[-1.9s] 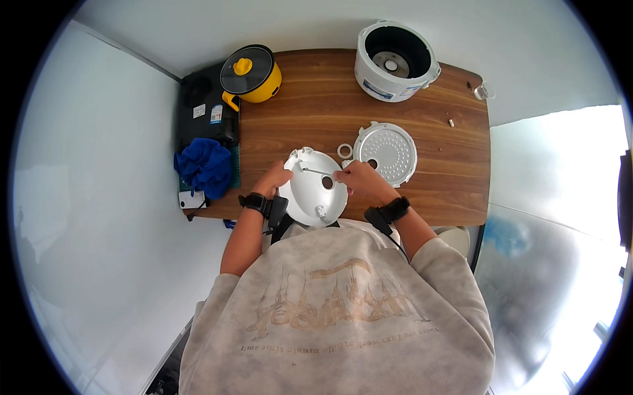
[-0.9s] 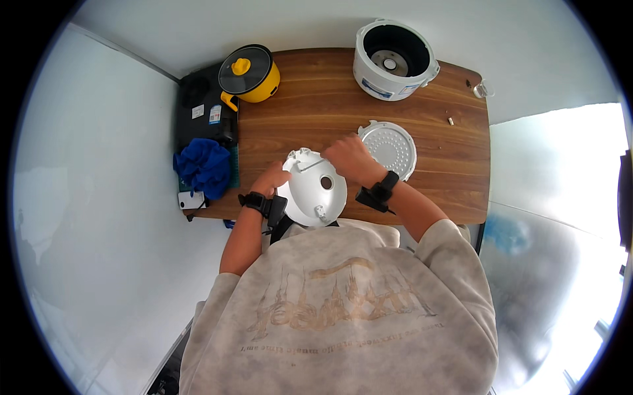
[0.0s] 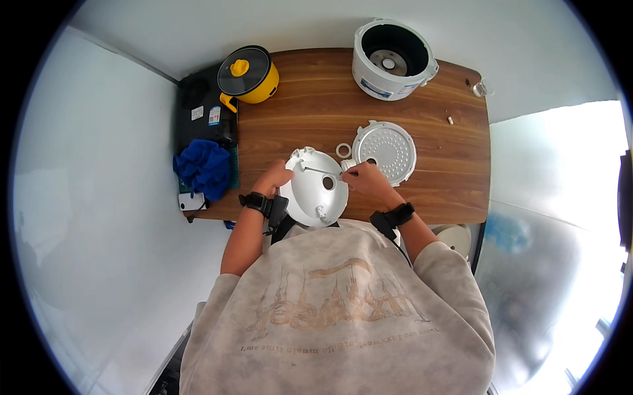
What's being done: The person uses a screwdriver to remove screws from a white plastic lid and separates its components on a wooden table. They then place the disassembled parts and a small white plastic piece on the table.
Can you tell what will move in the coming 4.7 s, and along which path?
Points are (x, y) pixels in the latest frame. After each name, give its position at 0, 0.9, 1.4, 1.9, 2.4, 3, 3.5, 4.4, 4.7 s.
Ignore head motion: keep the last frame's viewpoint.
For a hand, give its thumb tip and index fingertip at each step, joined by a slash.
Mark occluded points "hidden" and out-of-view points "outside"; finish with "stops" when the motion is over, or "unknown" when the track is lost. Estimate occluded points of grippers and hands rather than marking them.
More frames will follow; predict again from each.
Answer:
screwdriver with gray and white handle: (337, 175) (336, 175) (333, 165) (329, 164) (333, 163) (344, 167) (336, 172) (331, 168) (333, 164)
right hand: (345, 177)/(347, 180) (344, 179)/(348, 181) (340, 159)/(344, 161) (333, 155)/(345, 152) (341, 164)/(344, 152) (350, 174)/(349, 166) (342, 177)/(340, 172) (333, 164)/(337, 167) (338, 164)/(337, 162)

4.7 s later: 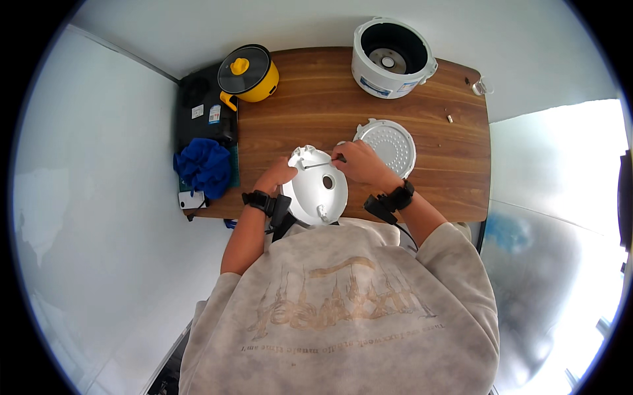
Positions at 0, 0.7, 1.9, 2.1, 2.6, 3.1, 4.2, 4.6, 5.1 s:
screwdriver with gray and white handle: (332, 162) (326, 158) (337, 175) (333, 175) (334, 164) (326, 158) (339, 174) (338, 170) (334, 163)
right hand: (337, 162)/(336, 160) (342, 167)/(334, 163) (343, 177)/(344, 179) (337, 174)/(344, 179) (338, 163)/(341, 163) (341, 162)/(335, 163) (348, 176)/(345, 176) (345, 173)/(343, 168) (349, 166)/(336, 161)

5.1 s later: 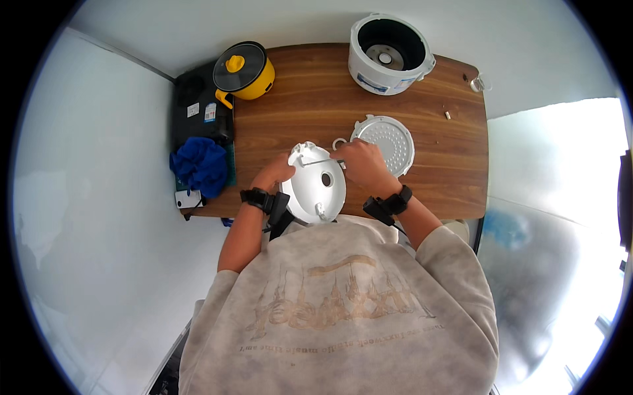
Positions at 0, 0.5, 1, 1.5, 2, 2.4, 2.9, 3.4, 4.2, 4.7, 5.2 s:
screwdriver with gray and white handle: (331, 160) (339, 163) (345, 163) (339, 167) (338, 167) (337, 168) (330, 161) (327, 157) (334, 163) stops
left hand: (299, 167)/(307, 157) (296, 169)/(306, 162) (293, 171)/(300, 166) (294, 170)/(300, 166) (292, 170)/(301, 165) (292, 171)/(301, 166) (293, 169)/(298, 166) (290, 172)/(294, 170) stops
right hand: (346, 163)/(334, 158) (351, 173)/(347, 161) (355, 169)/(353, 166) (348, 170)/(347, 165) (347, 172)/(344, 165) (342, 171)/(341, 165) (333, 152)/(343, 156) (331, 154)/(335, 152) (346, 165)/(341, 158) (342, 172)/(346, 174) (343, 171)/(346, 172)

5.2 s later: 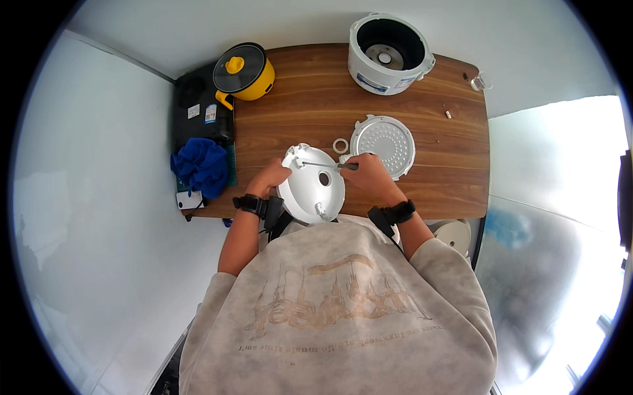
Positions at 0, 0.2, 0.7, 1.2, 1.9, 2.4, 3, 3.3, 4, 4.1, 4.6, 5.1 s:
screwdriver with gray and white handle: (335, 167) (334, 169) (335, 169) (334, 165) (331, 152) (337, 171) (335, 173) (334, 167) (337, 151) (333, 156) (316, 149) (304, 149)
right hand: (343, 172)/(347, 173) (343, 173)/(346, 172) (344, 173)/(348, 173) (338, 163)/(344, 166) (342, 154)/(339, 150) (343, 170)/(349, 178) (338, 172)/(344, 177) (342, 169)/(346, 170) (342, 160)/(345, 159) (334, 166)/(338, 165) (313, 167)/(319, 170) (307, 165)/(313, 161)

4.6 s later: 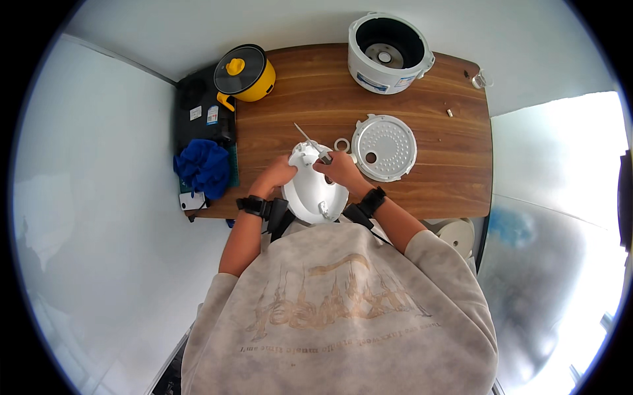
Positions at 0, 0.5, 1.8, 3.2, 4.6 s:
white plastic cooker lid: (315, 185) (315, 184) (284, 187) (279, 155) (256, 149)
screwdriver with gray and white handle: (318, 149) (306, 149) (336, 153) (343, 149) (314, 175)
left hand: (296, 169)/(303, 158) (297, 168)/(303, 157) (263, 184)/(263, 173) (258, 142)/(265, 146) (237, 145)/(237, 139)
right hand: (315, 166)/(321, 169) (309, 165)/(315, 161) (336, 166)/(340, 167) (341, 161)/(342, 166) (330, 179)/(339, 172)

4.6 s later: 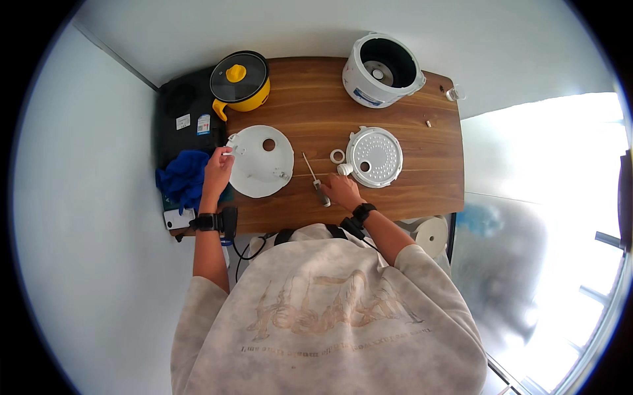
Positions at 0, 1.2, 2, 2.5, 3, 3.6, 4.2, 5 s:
small white plastic valve cup: (345, 169) (345, 163) (340, 166) (312, 170) (249, 170) (258, 158) (260, 176) (267, 187)
small white plastic valve cap: hidden (487, 198) (442, 230) (377, 215) (278, 178) (285, 151) (290, 161) (290, 161)
small white sealing ring: (337, 156) (337, 156) (337, 156) (337, 156) (337, 156) (337, 156) (335, 157) (300, 171)
left hand: (232, 157)/(231, 150) (345, 157)/(339, 166) (319, 172)/(319, 162) (320, 183)/(313, 164) (260, 174)/(251, 163) (266, 165)/(258, 150) (256, 178)/(248, 164) (238, 187)/(236, 180)
right hand: (324, 188)/(331, 181) (353, 177)/(356, 162) (345, 174)/(345, 166) (319, 175)/(318, 163) (347, 167)/(344, 164) (355, 167)/(352, 167) (336, 153)/(337, 148) (299, 165)/(303, 163)

